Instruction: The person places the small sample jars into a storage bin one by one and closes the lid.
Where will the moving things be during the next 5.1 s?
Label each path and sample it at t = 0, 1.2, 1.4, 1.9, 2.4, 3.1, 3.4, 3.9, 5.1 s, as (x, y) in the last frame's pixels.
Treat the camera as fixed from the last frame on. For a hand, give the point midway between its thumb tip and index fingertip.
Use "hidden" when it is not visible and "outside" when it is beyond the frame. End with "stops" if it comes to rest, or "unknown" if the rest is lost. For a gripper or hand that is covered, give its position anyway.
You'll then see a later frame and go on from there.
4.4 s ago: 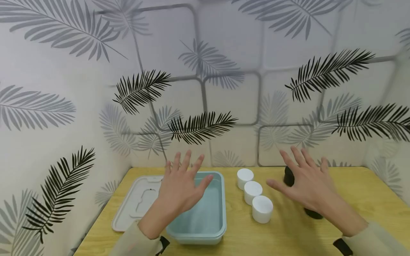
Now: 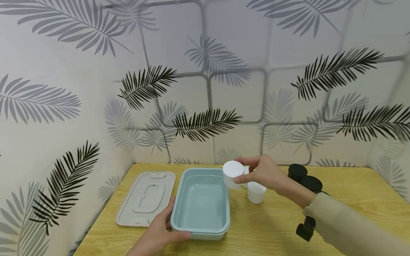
small white jar: (233, 174) (197, 180) (196, 181) stops
right hand: (233, 166) (198, 173) (197, 174) (196, 177) (199, 178) (200, 180) (200, 181) (214, 166) (256, 180)

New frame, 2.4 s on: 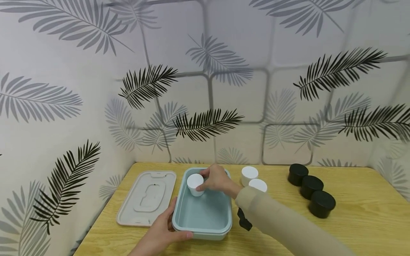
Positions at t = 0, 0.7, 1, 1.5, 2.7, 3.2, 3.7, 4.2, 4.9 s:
small white jar: (258, 186) (258, 186) (258, 186) (258, 186) (258, 186) (257, 192) (258, 192) (256, 192) (234, 179)
right hand: (199, 179) (201, 180) (201, 181) (215, 166) (257, 181) (256, 182) (253, 182) (253, 181) (233, 171)

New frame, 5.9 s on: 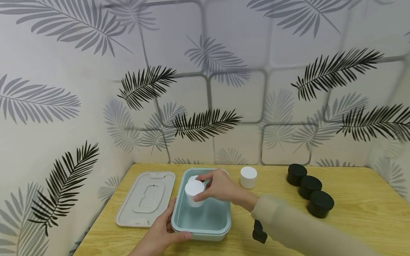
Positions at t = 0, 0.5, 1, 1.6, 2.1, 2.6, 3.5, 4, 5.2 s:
small white jar: (195, 193) (193, 198) (193, 201) (193, 205) (194, 203) stops
small white jar: (248, 177) (248, 177) (248, 177) (248, 177) (248, 177) (248, 177) (248, 177) (249, 178) (243, 170)
right hand: (197, 184) (195, 190) (195, 193) (196, 194) (198, 192) (204, 180) (249, 168) (248, 169) (240, 163)

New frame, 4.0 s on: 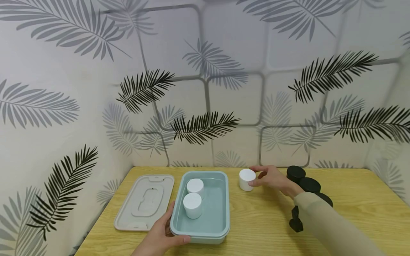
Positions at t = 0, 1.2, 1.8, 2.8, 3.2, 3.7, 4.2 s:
small white jar: (247, 180) (241, 172) (212, 191) (191, 216) (190, 217) (189, 218) (188, 222)
right hand: (247, 171) (239, 165) (213, 182) (193, 208) (193, 210) (192, 210) (194, 214)

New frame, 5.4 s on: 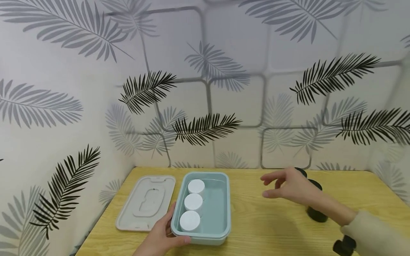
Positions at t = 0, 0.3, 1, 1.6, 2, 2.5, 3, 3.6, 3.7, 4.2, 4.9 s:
small black jar: (318, 213) (318, 213) (318, 213) (321, 208) (320, 208) (320, 210) (309, 207) (261, 186) (255, 183) (228, 175) (214, 180)
right hand: (258, 182) (302, 185) (319, 197) (316, 197) (315, 196) (315, 198) (303, 194) (261, 176) (254, 174) (229, 167) (215, 171)

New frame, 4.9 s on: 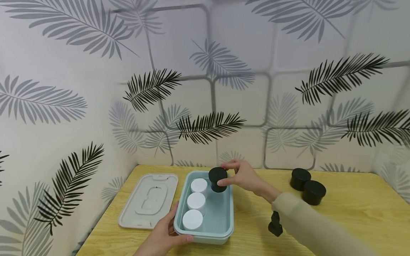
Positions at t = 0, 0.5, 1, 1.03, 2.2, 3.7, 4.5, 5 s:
small black jar: (218, 179) (217, 185) (217, 188) stops
right hand: (219, 170) (217, 175) (218, 179) (218, 179) (219, 182) (291, 166) (310, 183) (308, 182)

